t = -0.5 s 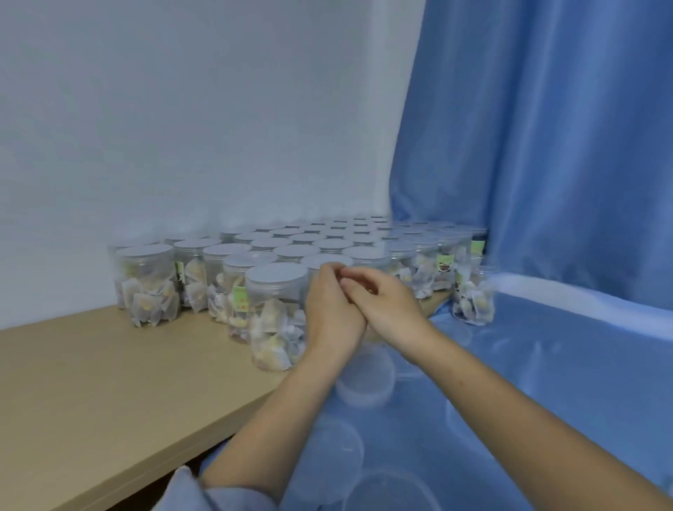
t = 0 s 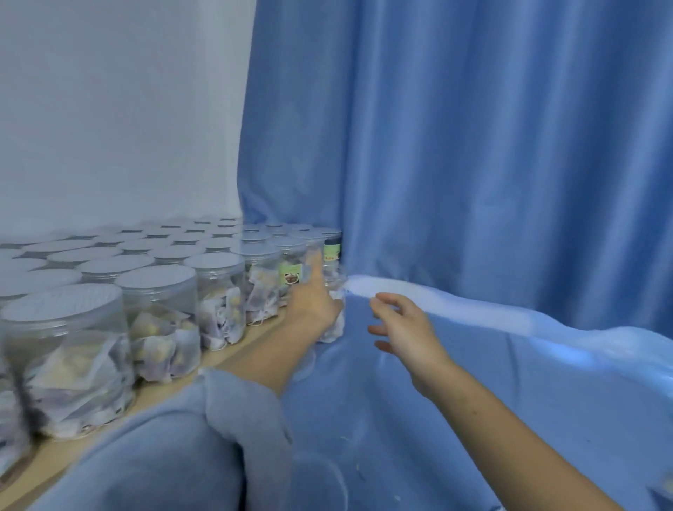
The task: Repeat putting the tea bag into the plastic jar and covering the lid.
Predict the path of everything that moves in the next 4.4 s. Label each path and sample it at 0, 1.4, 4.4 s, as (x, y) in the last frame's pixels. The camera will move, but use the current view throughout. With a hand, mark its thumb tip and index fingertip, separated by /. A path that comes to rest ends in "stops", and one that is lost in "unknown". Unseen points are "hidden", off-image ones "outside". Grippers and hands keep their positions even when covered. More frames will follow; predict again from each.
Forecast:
open clear plastic jar of tea bags: (332, 311) (451, 478) outside
round white printed seal liner: hidden outside (501, 488)
left hand: (340, 298)/(318, 248) (443, 476)/(410, 402) (379, 322)/(415, 365)
right hand: (371, 298)/(370, 298) (437, 490)/(475, 417) (480, 475)/(507, 344)

